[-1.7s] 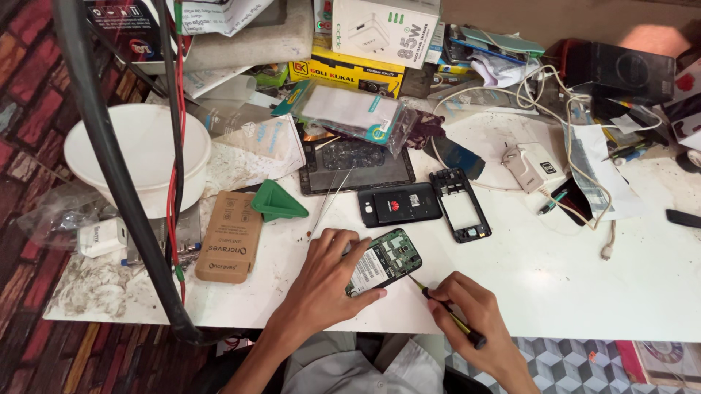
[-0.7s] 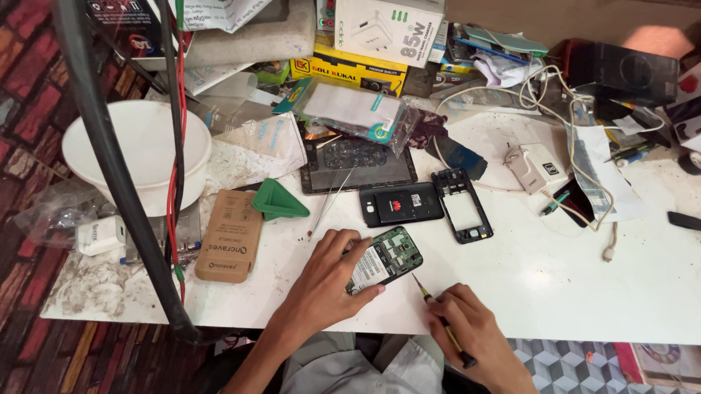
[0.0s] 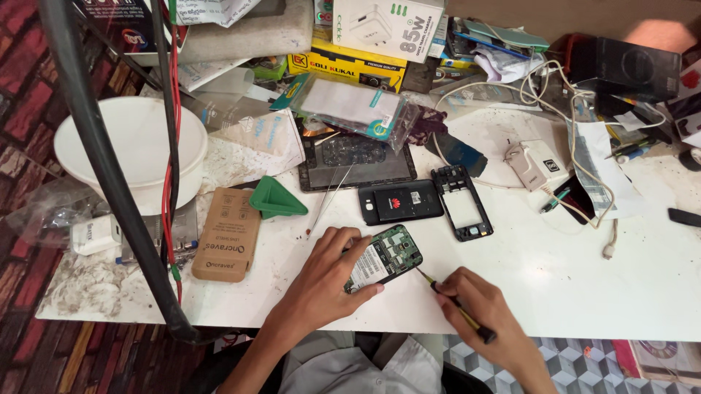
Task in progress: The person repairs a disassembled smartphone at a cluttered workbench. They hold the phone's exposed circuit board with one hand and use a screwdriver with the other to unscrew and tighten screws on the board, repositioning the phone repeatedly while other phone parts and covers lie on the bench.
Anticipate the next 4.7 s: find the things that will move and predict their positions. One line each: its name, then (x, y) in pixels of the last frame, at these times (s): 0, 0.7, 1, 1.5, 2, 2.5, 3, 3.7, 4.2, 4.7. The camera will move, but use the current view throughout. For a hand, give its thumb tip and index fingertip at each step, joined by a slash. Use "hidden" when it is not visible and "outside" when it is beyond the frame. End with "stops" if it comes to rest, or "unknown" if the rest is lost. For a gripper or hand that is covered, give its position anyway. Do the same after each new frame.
black and yellow-green screwdriver: (456, 305) (440, 311) (453, 332) (442, 340) (448, 334) (437, 335) (428, 330) (460, 334) (473, 296) (471, 294)
left hand: (377, 291)/(369, 240) (381, 303)/(377, 249) (373, 306)/(378, 233) (379, 308)/(373, 246) (380, 307)/(374, 250) (380, 307)/(375, 251) (380, 306)/(375, 249) (382, 305)/(374, 250) (376, 292)/(372, 241) (373, 287)/(372, 239)
right hand: (445, 302)/(450, 297) (434, 317)/(428, 296) (435, 323)/(438, 312) (429, 333)/(430, 325) (435, 328)/(438, 322) (424, 333)/(429, 325) (415, 327)/(420, 321) (450, 331)/(448, 324) (465, 298)/(465, 287) (460, 295)/(455, 283)

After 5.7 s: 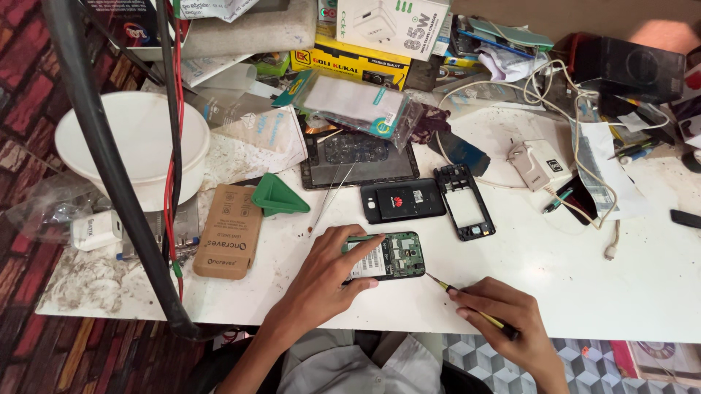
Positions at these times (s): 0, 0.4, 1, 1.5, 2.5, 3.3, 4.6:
black and yellow-green screwdriver: (471, 304) (458, 310) (449, 300) (456, 305) (439, 295) (454, 312) (460, 317)
right hand: (461, 311)/(454, 293) (455, 319)/(441, 289) (439, 295)/(435, 281) (448, 296)/(438, 280) (419, 308)/(420, 289) (439, 307)/(439, 295) (455, 317)/(446, 302)

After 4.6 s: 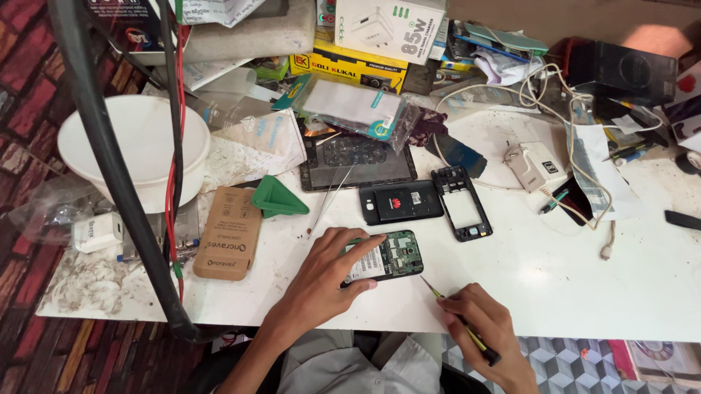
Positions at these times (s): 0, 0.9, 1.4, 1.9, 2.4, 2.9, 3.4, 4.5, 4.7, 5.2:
black and yellow-green screwdriver: (459, 318) (436, 312) (452, 304) (436, 302) (463, 275) (459, 306) (465, 280) (479, 273) (487, 271) (478, 278)
left hand: (374, 289)/(381, 236) (374, 289)/(382, 237) (373, 289)/(383, 230) (372, 286)/(381, 228) (371, 286)/(381, 227) (371, 287)/(377, 227) (369, 288)/(378, 231) (370, 290)/(387, 241) (368, 290)/(390, 245) (360, 281)/(387, 252)
right hand: (453, 319)/(444, 303) (432, 323)/(421, 299) (441, 302)/(436, 291) (439, 319)/(423, 294) (450, 272)/(442, 275) (447, 304)/(444, 295) (454, 282)/(448, 272) (476, 272)/(466, 265) (483, 268)/(473, 264) (472, 272)/(465, 270)

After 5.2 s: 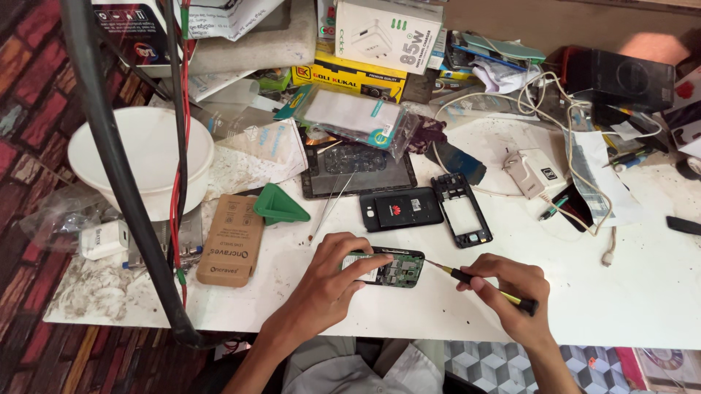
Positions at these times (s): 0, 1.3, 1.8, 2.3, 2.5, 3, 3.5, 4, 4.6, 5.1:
opened smartphone with exposed green circuit board: (383, 266) (382, 269) (386, 277) (384, 283) (386, 279) (389, 278) (388, 276) (382, 285) (372, 275) (368, 272)
black and yellow-green screwdriver: (480, 285) (464, 249) (472, 299) (466, 330) (473, 305) (477, 300) (477, 294) (484, 319) (464, 299) (458, 295)
left hand: (362, 288)/(388, 258) (356, 285)/(387, 262) (347, 289)/(393, 268) (356, 288)/(394, 273) (367, 288)/(393, 272) (378, 301)/(393, 275) (380, 301)/(381, 273) (380, 301)/(378, 271) (373, 288)/(367, 258) (373, 305)/(367, 251)
right hand: (473, 279)/(467, 277) (456, 241)/(446, 257) (460, 287)/(453, 295) (453, 318)/(450, 313) (461, 297)/(458, 304) (467, 289)/(459, 295) (472, 287)/(460, 290) (489, 311)/(475, 310) (461, 294)/(452, 296) (454, 290)/(444, 289)

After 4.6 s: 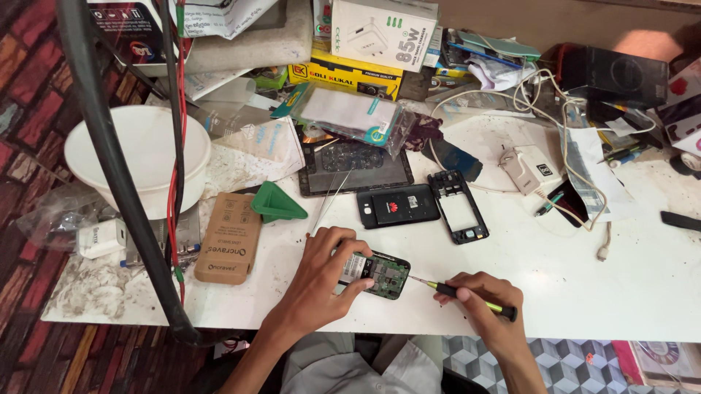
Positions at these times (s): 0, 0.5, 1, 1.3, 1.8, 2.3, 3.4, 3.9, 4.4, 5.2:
opened smartphone with exposed green circuit board: (370, 273) (366, 270) (361, 261) (359, 257) (363, 262) (362, 262) (362, 259) (361, 261) (360, 266) (356, 261)
black and yellow-green screwdriver: (461, 295) (455, 292) (447, 278) (433, 289) (440, 300) (460, 297) (449, 281) (448, 282) (450, 278) (440, 287)
left hand: (371, 286)/(365, 256) (371, 302)/(364, 248) (372, 295)/(362, 240) (372, 287)/(363, 236) (374, 292)/(367, 242) (372, 292)/(365, 244) (374, 287)/(363, 238) (373, 288)/(363, 240) (370, 293)/(361, 247) (366, 288)/(359, 245)
right hand: (458, 291)/(449, 292) (452, 287)/(442, 286) (439, 272)/(432, 276) (426, 286)/(421, 277) (438, 299)/(436, 288) (458, 292)/(448, 292) (448, 275)/(437, 278) (447, 276)/(435, 279) (450, 266)/(442, 280) (439, 279)/(426, 286)

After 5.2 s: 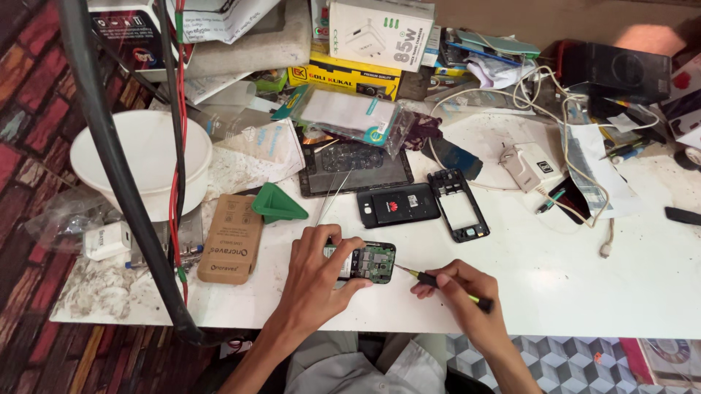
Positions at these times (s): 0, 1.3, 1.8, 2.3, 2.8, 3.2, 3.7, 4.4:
opened smartphone with exposed green circuit board: (358, 260) (357, 257) (354, 251) (351, 251) (351, 250) (351, 249) (355, 247) (370, 263)
black and yellow-green screwdriver: (442, 286) (439, 292) (443, 287) (431, 296) (421, 305) (415, 309) (409, 303) (435, 318)
left hand: (369, 287)/(360, 245) (365, 281)/(359, 243) (367, 278)/(355, 235) (367, 274)/(347, 230) (367, 273)/(346, 231) (365, 269)/(347, 231) (366, 274)/(345, 226) (374, 291)/(370, 242)
right hand: (441, 278)/(428, 285) (434, 283)/(423, 287) (440, 278)/(427, 283) (425, 290)/(418, 286) (414, 302)/(409, 290) (406, 310)/(402, 294) (411, 322)/(394, 288) (423, 311)/(412, 301)

